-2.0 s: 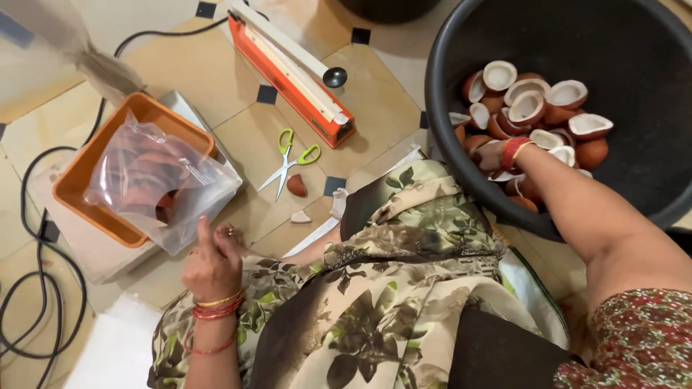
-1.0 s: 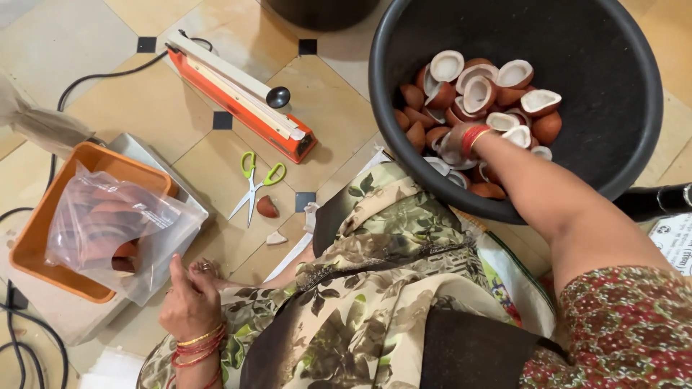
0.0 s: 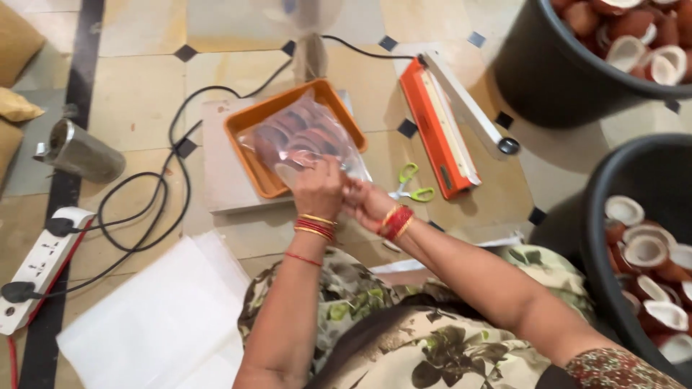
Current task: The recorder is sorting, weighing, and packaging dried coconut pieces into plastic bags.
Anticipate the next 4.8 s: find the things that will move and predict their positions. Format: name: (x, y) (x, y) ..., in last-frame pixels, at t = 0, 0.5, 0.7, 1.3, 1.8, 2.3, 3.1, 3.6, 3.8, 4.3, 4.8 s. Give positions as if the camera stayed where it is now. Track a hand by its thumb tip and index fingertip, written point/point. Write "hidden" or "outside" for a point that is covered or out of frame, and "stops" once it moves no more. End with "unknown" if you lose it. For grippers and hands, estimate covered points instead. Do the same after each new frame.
clear plastic bag of coconut halves: (305, 140) (298, 141) (301, 141) (298, 138) (298, 138) (298, 138) (298, 138) (298, 138) (298, 138) (298, 138) (285, 128)
dried coconut half: (455, 168) (301, 131) (300, 125) (300, 125) hidden hidden hidden hidden hidden hidden hidden
dried coconut half: hidden hidden hidden hidden hidden hidden hidden (550, 211) (626, 204) (643, 189) (348, 188)
left hand: (331, 169)/(326, 157) (337, 172)/(334, 156) (356, 167)/(344, 150) (354, 206)/(355, 191) (348, 209)/(354, 196) (349, 210)/(350, 199) (347, 208)/(348, 199) (340, 205)/(340, 198) (341, 205)/(343, 197) (332, 203)/(336, 190) (303, 166)/(287, 140)
right hand: (345, 189)/(336, 180) (337, 158)/(335, 155) (362, 182)/(361, 195) (540, 253)/(547, 236) (545, 246)/(550, 245) (604, 228)/(615, 227) (593, 222)/(600, 218) (550, 215)/(545, 214) (651, 197)/(629, 188) (662, 198)/(641, 175) (360, 190)/(351, 179)

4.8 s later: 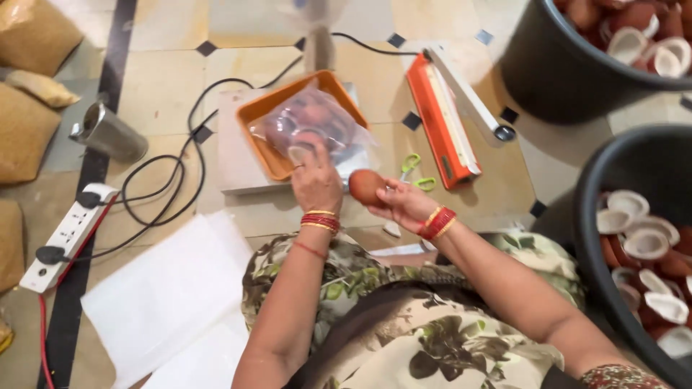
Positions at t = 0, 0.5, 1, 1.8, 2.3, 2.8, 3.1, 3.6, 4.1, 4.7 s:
clear plastic bag of coconut halves: (310, 128) (300, 130) (304, 130) (305, 118) stops
green-handled scissors: (409, 176) (409, 176) (409, 176) (409, 176) (409, 176) (409, 176) (399, 172) (399, 212) (405, 217) (405, 217)
small brown coconut piece: (402, 201) (402, 201) (402, 201) (402, 201) (402, 201) (402, 201) (402, 201) (390, 225) (388, 232) (388, 232)
dried coconut half: (368, 187) (304, 140) (292, 131) (292, 131) hidden hidden hidden hidden hidden hidden
left hand: (326, 164)/(312, 138) (327, 160)/(318, 141) (323, 166)/(316, 145) (368, 174)/(356, 149) (362, 188)/(360, 166) (353, 184)/(352, 170) (351, 181)/(352, 167) (347, 175)/(348, 160) (333, 182)/(327, 169) (282, 162)/(280, 158)
right hand: (380, 189)/(371, 178) (317, 134)/(311, 123) (320, 149)/(320, 133) (541, 199)/(533, 199) (624, 240)/(633, 241) (428, 198)/(429, 188) (403, 188)/(393, 164) (392, 227)/(388, 215) (398, 210)/(396, 197) (403, 208)/(400, 196)

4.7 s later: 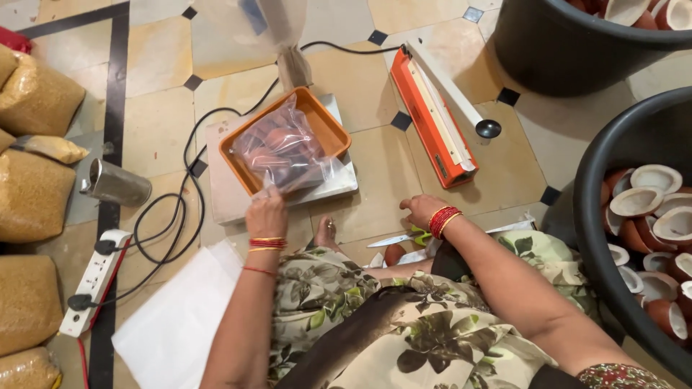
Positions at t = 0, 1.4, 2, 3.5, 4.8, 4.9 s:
clear plastic bag of coconut halves: (283, 149) (399, 188) (392, 192) (395, 197) (397, 183) (396, 183)
left hand: (274, 197)/(272, 193) (362, 181)/(351, 185) (359, 192)/(358, 190) (373, 194)/(362, 195) (359, 167)/(352, 151) (362, 167)/(361, 163)
right hand: (407, 220)/(403, 207) (445, 178)/(457, 178) (385, 189)/(379, 184) (407, 182)/(386, 168) (450, 172)/(449, 158) (450, 170)/(456, 147)

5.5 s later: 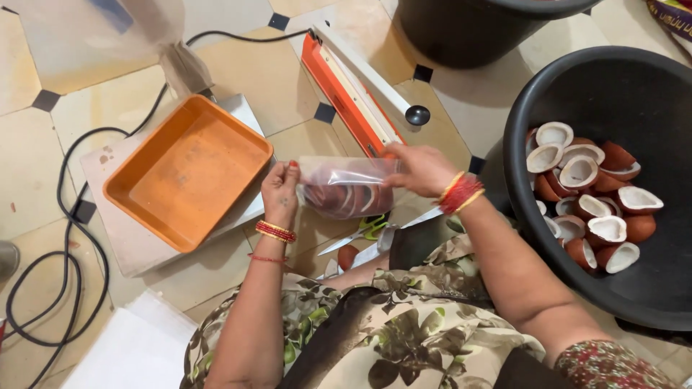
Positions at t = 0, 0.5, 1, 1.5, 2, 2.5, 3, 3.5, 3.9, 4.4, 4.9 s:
clear plastic bag of coconut halves: (346, 188) (335, 174) (338, 167) (338, 154) (333, 139) (328, 134) (329, 130) stops
left hand: (294, 164)/(301, 176) (284, 133)/(279, 126) (319, 180)/(322, 186) (323, 165)/(315, 157) (320, 148)/(303, 138) (317, 145)/(301, 138) (316, 141)/(300, 135) (318, 144)/(306, 129) (316, 147)/(299, 134) (318, 143)/(305, 133) (320, 141)/(309, 131)
right hand: (383, 184)/(387, 160) (346, 156)/(358, 153) (367, 135)/(374, 136) (380, 120)/(385, 112) (386, 115)/(387, 120) (402, 105)/(402, 95) (397, 113)/(407, 111) (400, 109)/(405, 114) (398, 108)/(403, 115) (401, 106)/(404, 118) (408, 111)/(411, 101)

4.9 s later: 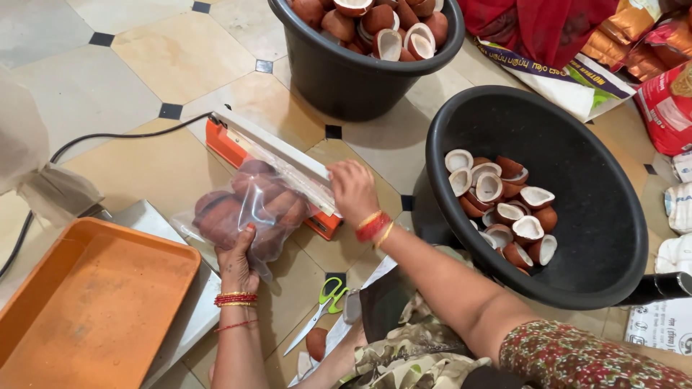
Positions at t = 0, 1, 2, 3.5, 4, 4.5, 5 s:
clear plastic bag of coconut halves: (251, 212) (250, 212) (311, 358) (363, 357) (376, 349) (429, 335) (440, 319)
green-handled scissors: (322, 307) (332, 295) (340, 253) (413, 342) (392, 287) (611, 257) (562, 322)
left hand: (249, 228)/(234, 219) (242, 231)/(236, 217) outside outside/(341, 347) outside/(337, 352) outside/(405, 331) (448, 376)/(472, 352)
right hand: (332, 178)/(331, 168) (316, 328)/(312, 323) (320, 224)/(312, 215) (380, 341)/(375, 336) (360, 285)/(359, 284) (537, 216)/(512, 226) (488, 313)/(478, 304)

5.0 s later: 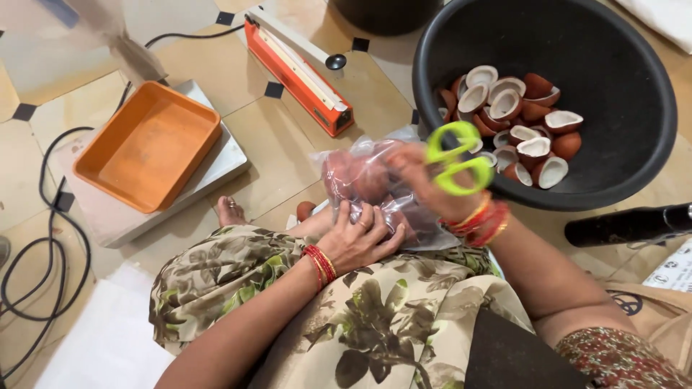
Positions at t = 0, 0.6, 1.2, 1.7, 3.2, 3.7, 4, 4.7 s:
green-handled scissors: (441, 164) (368, 130) (414, 109) (449, 121) (445, 153) (441, 155) (439, 136) (447, 122)
left hand: (381, 244)/(403, 224) (383, 248)/(405, 227) (382, 248)/(405, 227) (384, 247)/(405, 227) (368, 237)/(354, 172) (367, 237)/(348, 177) stops
right hand: (392, 164)/(390, 161) (334, 134)/(332, 132) (381, 123)/(379, 127) (419, 120)/(414, 133) (409, 152)/(402, 154) (401, 152)/(390, 145) (398, 137)/(388, 133) (421, 131)/(405, 130)

